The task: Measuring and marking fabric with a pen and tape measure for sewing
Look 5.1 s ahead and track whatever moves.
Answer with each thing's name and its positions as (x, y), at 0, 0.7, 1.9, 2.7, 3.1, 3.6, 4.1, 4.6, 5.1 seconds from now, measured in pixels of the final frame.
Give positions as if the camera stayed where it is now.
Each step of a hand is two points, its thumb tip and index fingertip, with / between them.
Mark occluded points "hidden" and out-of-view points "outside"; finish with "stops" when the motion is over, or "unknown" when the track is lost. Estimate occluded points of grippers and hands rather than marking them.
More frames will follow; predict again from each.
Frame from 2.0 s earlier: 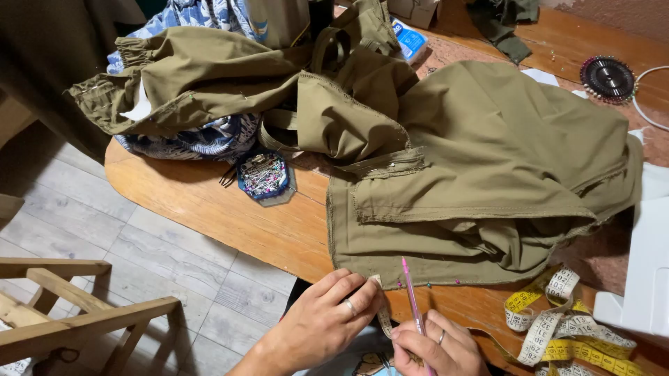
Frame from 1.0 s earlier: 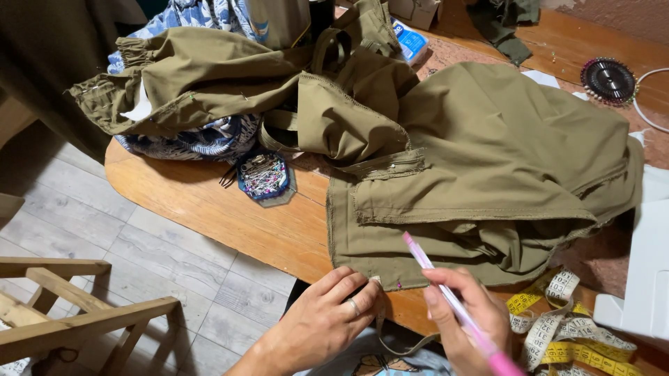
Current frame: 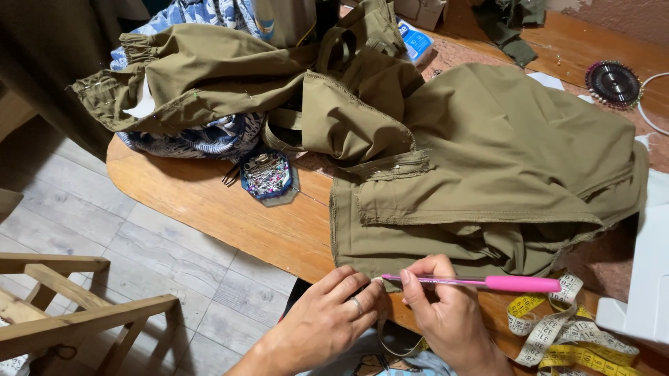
pink pen: (473, 282) (471, 285) (474, 289) (475, 291) (477, 291) (475, 290) (475, 291) (483, 291) (538, 356)
left hand: (371, 314)/(378, 304) (370, 314)/(377, 304) (371, 312)/(378, 304) (374, 313)/(376, 306) (373, 323)/(380, 313) (380, 326)/(382, 313) (381, 325)/(383, 313) (382, 325)/(384, 311) (401, 345)/(398, 345)
right hand: (403, 277)/(409, 277) (403, 279)/(409, 278) (405, 280)/(410, 278) (405, 281)/(410, 278) (408, 280)/(412, 279) (406, 280)/(410, 278) (406, 280)/(410, 278) (410, 282)/(414, 279) (497, 335)/(477, 332)

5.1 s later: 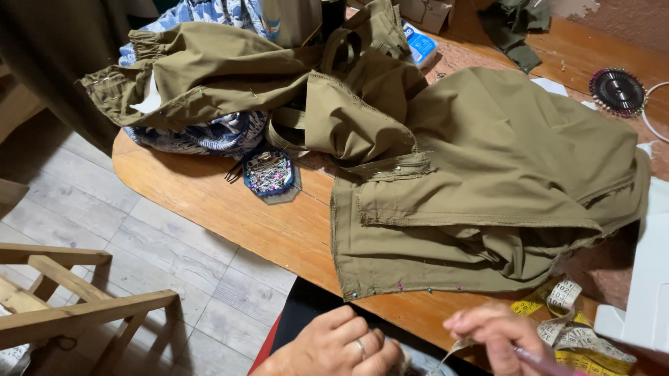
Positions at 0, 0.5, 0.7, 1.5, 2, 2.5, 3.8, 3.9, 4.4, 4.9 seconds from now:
pink pen: (533, 360) (452, 375) outside (488, 302) (486, 289) (480, 290) (488, 291) (489, 292) (428, 362) (486, 284)
yellow and white tape measure: (552, 330) (550, 338) (550, 340) (517, 338) (512, 325) (507, 326) (512, 329) (512, 330) (546, 339) (566, 303)
left hand: (398, 345)/(395, 345) (401, 354)/(405, 358) (404, 358)/(393, 358) (371, 324)/(376, 316) (376, 315)/(381, 306) (375, 321)/(382, 309) (379, 326)/(386, 314) (385, 327)/(390, 318) (397, 364)/(393, 353) (413, 325)/(414, 302)
right hand: (493, 339)/(473, 335) (433, 366)/outside (430, 362)/outside (483, 330)/(492, 313) (482, 314)/(497, 306) (477, 313)/(500, 311) (486, 319)/(507, 303) (483, 313)/(505, 298) (431, 362)/(413, 338) (481, 309)/(477, 306)

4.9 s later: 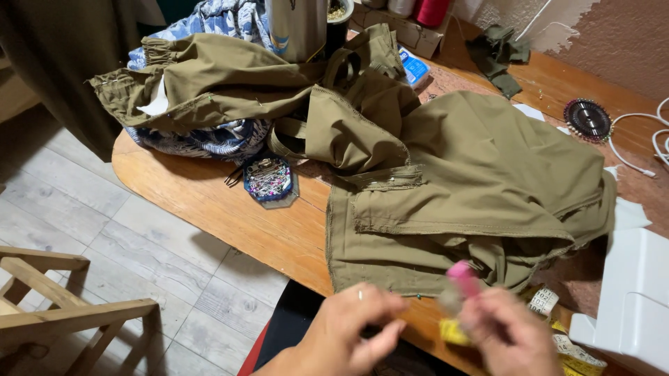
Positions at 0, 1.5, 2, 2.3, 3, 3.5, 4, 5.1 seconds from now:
pink pen: (469, 290) (575, 261) (436, 216) (439, 219) (431, 219) stops
yellow and white tape measure: (541, 308) (502, 324) stops
left hand: (402, 325)/(404, 302) (402, 229)/(392, 232) (395, 219)/(407, 226) (401, 226)/(407, 231) (407, 227)/(412, 231) (406, 226)/(411, 231) (405, 228)/(411, 231) (399, 225)/(403, 226)
right hand: (465, 314)/(461, 311) (519, 284)/(513, 284) (411, 249)/(416, 253) (412, 251)/(419, 254) (408, 250)/(414, 254) stops

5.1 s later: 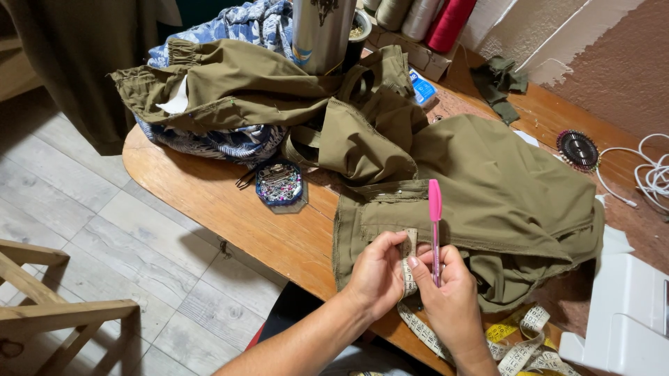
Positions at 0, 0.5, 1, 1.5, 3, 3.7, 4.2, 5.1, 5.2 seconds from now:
pink pen: (435, 232) (435, 233) (442, 233) (445, 234) (440, 232) (438, 232) (471, 242) (565, 287) (561, 287)
yellow and white tape measure: (502, 336) (502, 336) (502, 335) (502, 335) (501, 336) (500, 335) (448, 346) (498, 354) (498, 354)
left hand: (406, 235)/(410, 237) (407, 236)/(414, 241) (408, 237)/(411, 243) (409, 239)/(418, 239) (410, 237)/(414, 236) (412, 240)/(406, 245) (411, 246)/(397, 250) (339, 197)/(363, 199) (340, 198)/(361, 199)
right hand: (412, 261)/(420, 266) (412, 261)/(418, 265) (416, 262)/(420, 265) (418, 261)/(423, 265) (413, 261)/(421, 263) (412, 261)/(421, 262) (437, 276)/(443, 276) (525, 321)/(530, 313) (521, 321)/(527, 314)

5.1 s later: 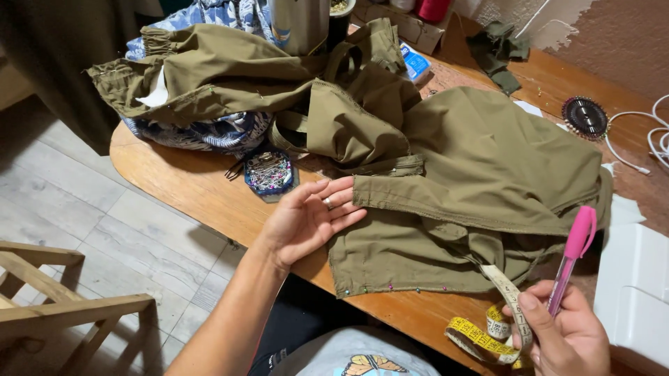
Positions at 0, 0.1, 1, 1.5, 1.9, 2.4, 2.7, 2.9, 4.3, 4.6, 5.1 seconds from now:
pink pen: (568, 263) (563, 264) (574, 268) (567, 266) (515, 271) (401, 258) (401, 250) (402, 249) (424, 255) (420, 265) (423, 259)
yellow and white tape measure: (499, 334) (498, 335) (503, 336) (500, 335) (479, 347) (519, 333) (514, 330) (514, 328) (534, 320) stops
left hand: (326, 184)/(351, 184) (327, 184)/(350, 184) (328, 188)/(351, 184) (328, 189)/(351, 183) (328, 189)/(351, 186) (375, 348)/(385, 343) (394, 336)/(399, 316) (393, 329)/(399, 307) (406, 320)/(404, 283) (401, 315)/(403, 286) (409, 317)/(404, 283)
right hand: (526, 300)/(532, 292) (522, 300)/(528, 293) (527, 303)/(537, 295) (519, 302)/(531, 295) (475, 315)/(486, 296) (401, 291)/(408, 276) (400, 284)/(407, 271) (400, 284)/(407, 271) (428, 292)/(438, 275) (426, 301)/(437, 286) (430, 292)/(440, 280)

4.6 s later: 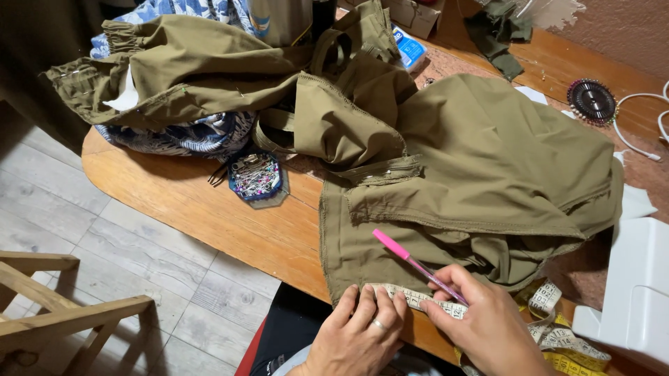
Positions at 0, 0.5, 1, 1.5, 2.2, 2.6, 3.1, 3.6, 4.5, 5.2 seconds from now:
pink pen: (418, 266) (422, 260) (461, 241) (502, 293) (492, 288) (493, 289) (475, 287) (471, 288) (464, 287) (488, 287)
yellow and white tape measure: (539, 326) (541, 324) (460, 299) (534, 334) (534, 328) (533, 327) (532, 328) (530, 328) (529, 329) (534, 329)
right hand: (426, 305)/(437, 288) (430, 295)/(439, 282) (464, 266)/(466, 259) (439, 280)/(435, 272) (434, 283)/(436, 287) (433, 283)/(435, 286) (418, 283)/(420, 282) (416, 286)/(417, 284) (409, 286)/(409, 284) (430, 284)/(431, 285)

